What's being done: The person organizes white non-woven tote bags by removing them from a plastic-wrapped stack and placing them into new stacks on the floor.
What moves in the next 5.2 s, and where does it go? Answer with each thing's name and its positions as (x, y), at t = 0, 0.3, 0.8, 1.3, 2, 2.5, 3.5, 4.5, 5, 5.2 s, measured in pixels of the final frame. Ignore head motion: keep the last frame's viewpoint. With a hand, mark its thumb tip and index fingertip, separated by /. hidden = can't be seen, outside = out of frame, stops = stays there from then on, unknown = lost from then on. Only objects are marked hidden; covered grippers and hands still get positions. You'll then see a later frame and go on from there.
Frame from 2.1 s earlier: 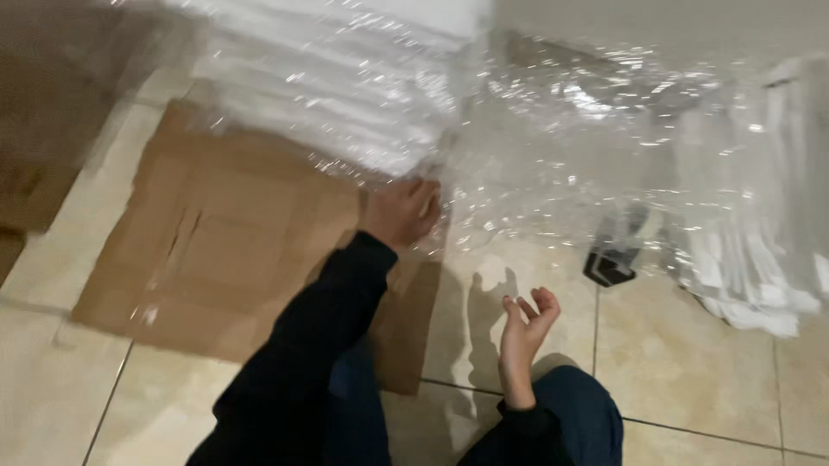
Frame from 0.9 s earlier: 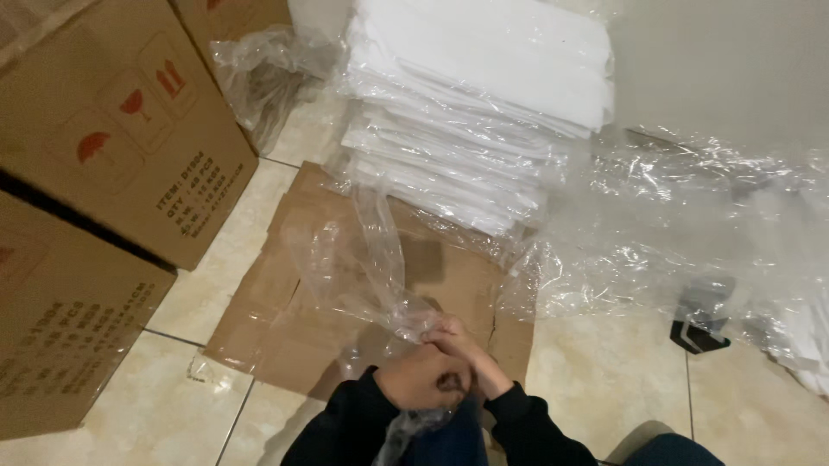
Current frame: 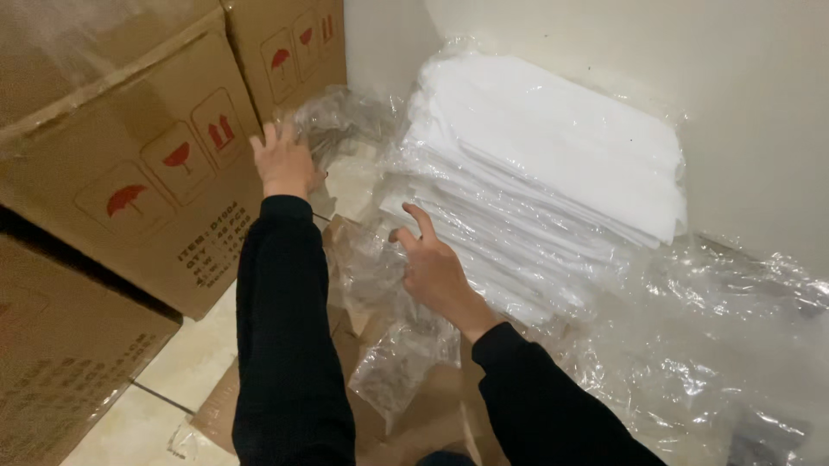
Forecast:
clear plastic wrapper strip: (395, 324) (413, 379) outside hidden hidden hidden hidden hidden hidden hidden
crumpled clear plastic wrapper: (341, 129) (379, 268) outside outside hidden hidden hidden hidden hidden hidden
plastic-wrapped bundle of white bags: (544, 142) (544, 142) (544, 142) (544, 142) (544, 142) (552, 152) (544, 168) (569, 343) outside outside
left hand: (320, 183)/(307, 148) (393, 299)/(416, 303) outside outside (656, 450)/(621, 403) (609, 271)/(557, 269) (534, 232)/(524, 246) (506, 272)/(483, 263) outside outside
right hand: (419, 278)/(398, 254) (413, 304)/(427, 244) outside outside outside/(709, 420) (669, 266)/(675, 256) (720, 336)/(667, 335) (666, 366)/(639, 355) outside outside

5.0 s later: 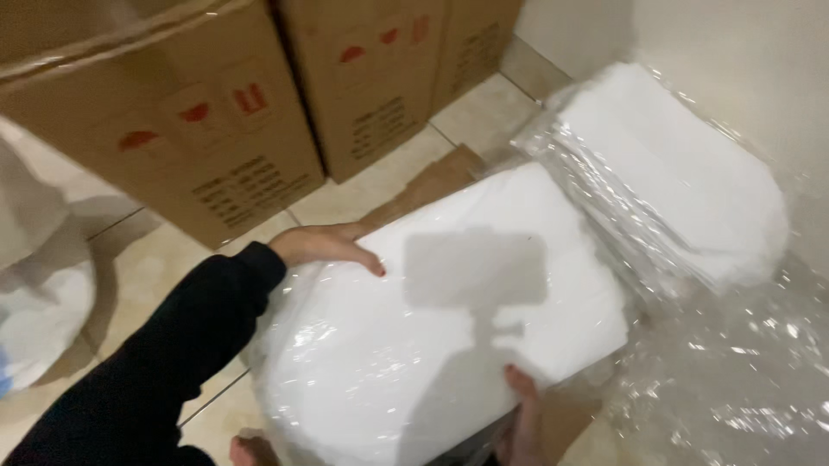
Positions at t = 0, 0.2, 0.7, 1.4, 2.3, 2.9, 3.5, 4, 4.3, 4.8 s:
plastic-wrapped bundle of white bags: (447, 317) (288, 347) (209, 313) (311, 256) (311, 256) (311, 256) hidden hidden hidden hidden
plastic-wrapped bundle of white bags: (674, 175) (674, 175) (674, 175) (674, 175) (712, 287) (617, 268) (208, 324) (247, 283) (287, 274) (287, 274)
left hand: (385, 280)/(396, 262) (204, 316)/(232, 272) (257, 290)/(234, 259) (587, 260)/(603, 232) (777, 436)/(807, 418) (596, 294)/(546, 247) (117, 408)/(89, 403) (281, 343)/(254, 293) (591, 369)/(581, 344) (677, 378)/(658, 354)
right hand: (511, 377)/(497, 372) (352, 406)/(358, 393) (272, 382)/(289, 384) (644, 371)/(638, 357) (688, 361)/(710, 351) (675, 353)/(678, 366) (339, 342)/(333, 350) (429, 352)/(425, 337) (654, 387)/(652, 372) (707, 444)/(694, 414)

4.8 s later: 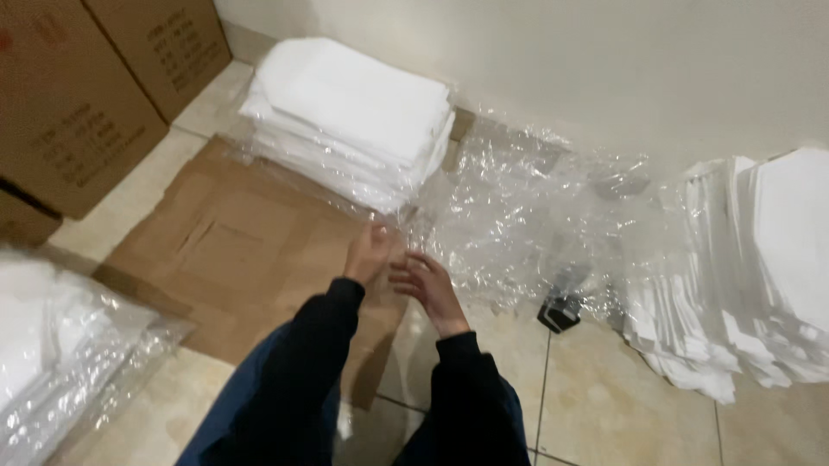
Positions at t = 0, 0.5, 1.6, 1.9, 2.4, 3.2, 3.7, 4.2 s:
plastic-wrapped bundle of white bags: (350, 106) (350, 106) (355, 84) (349, 85) (362, 118) outside outside outside
left hand: (393, 241)/(386, 232) (382, 187)/(412, 147) (396, 168)/(402, 158) (378, 154)/(386, 157) (287, 163)/(300, 175) outside outside (201, 330)/(203, 315)
right hand: (410, 274)/(404, 259) (389, 231)/(396, 216) (405, 145)/(448, 161) (404, 133)/(440, 154) (411, 153)/(459, 164) (145, 298)/(176, 217) outside/(36, 284) (377, 249)/(381, 239)

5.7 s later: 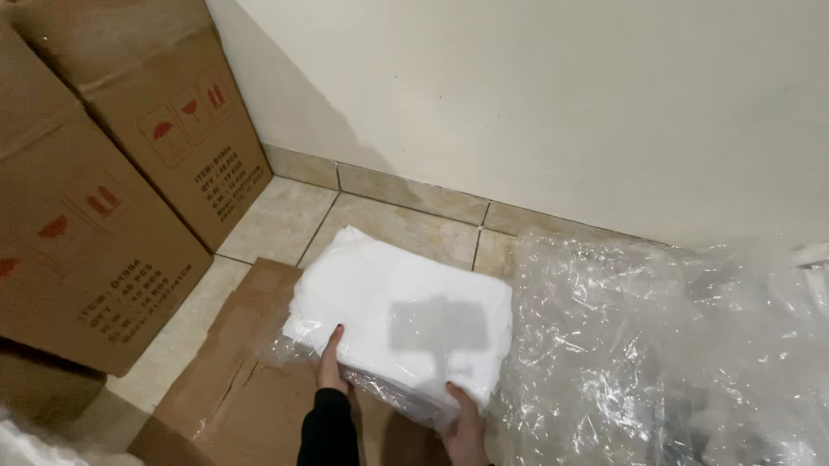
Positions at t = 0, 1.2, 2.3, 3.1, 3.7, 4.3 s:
large clear plastic sheet pile: (654, 356) (654, 356) (654, 356) (632, 362) (631, 317) (560, 325)
plastic-wrapped bundle of white bags: (399, 321) outside outside hidden hidden hidden
left hand: (343, 338)/(340, 337) outside outside/(352, 448) outside (720, 451)/(692, 365) (600, 371)/(614, 348)
right hand: (447, 392)/(452, 389) outside (443, 458)/(441, 429) outside (668, 436)/(705, 407) (624, 442)/(640, 407)

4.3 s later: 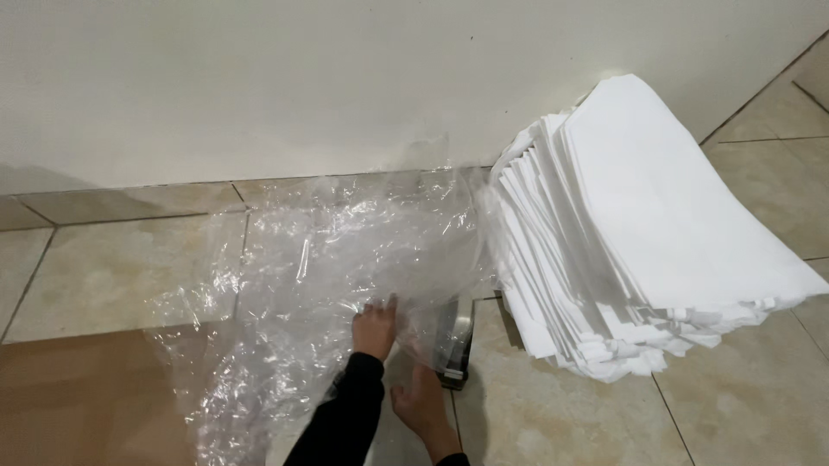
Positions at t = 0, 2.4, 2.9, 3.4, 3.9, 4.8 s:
large clear plastic sheet pile: (330, 298) (196, 246) stops
single white tote bag: (674, 201) (674, 201) (674, 201) (674, 201) (696, 205) (672, 217)

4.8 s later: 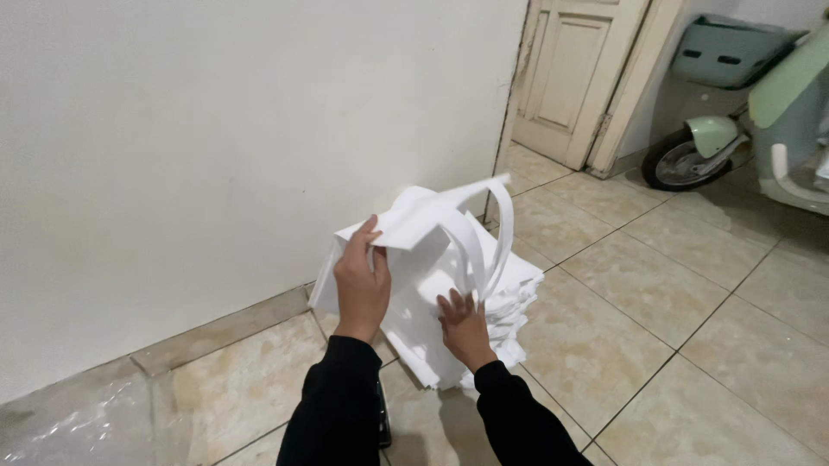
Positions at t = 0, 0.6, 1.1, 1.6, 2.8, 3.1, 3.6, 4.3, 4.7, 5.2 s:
single white tote bag: (402, 259) (280, 371) outside outside outside outside outside stops
unwrapped stack of white tote bags: (460, 304) (460, 304) (460, 304) (460, 304) (460, 304) (460, 304) (460, 304) (460, 304) (443, 284) (445, 295)
left hand: (380, 256)/(384, 249) (139, 394)/(144, 380) outside (159, 379)/(169, 405) (261, 406)/(245, 383) (244, 409)/(235, 385) outside (441, 433)/(428, 424) (432, 441)/(422, 432) (425, 449)/(413, 442)
right hand: (438, 328)/(439, 306) (331, 398)/(355, 364) outside outside outside outside outside (468, 396)/(466, 395) (455, 389)/(454, 388) (448, 409)/(456, 394)

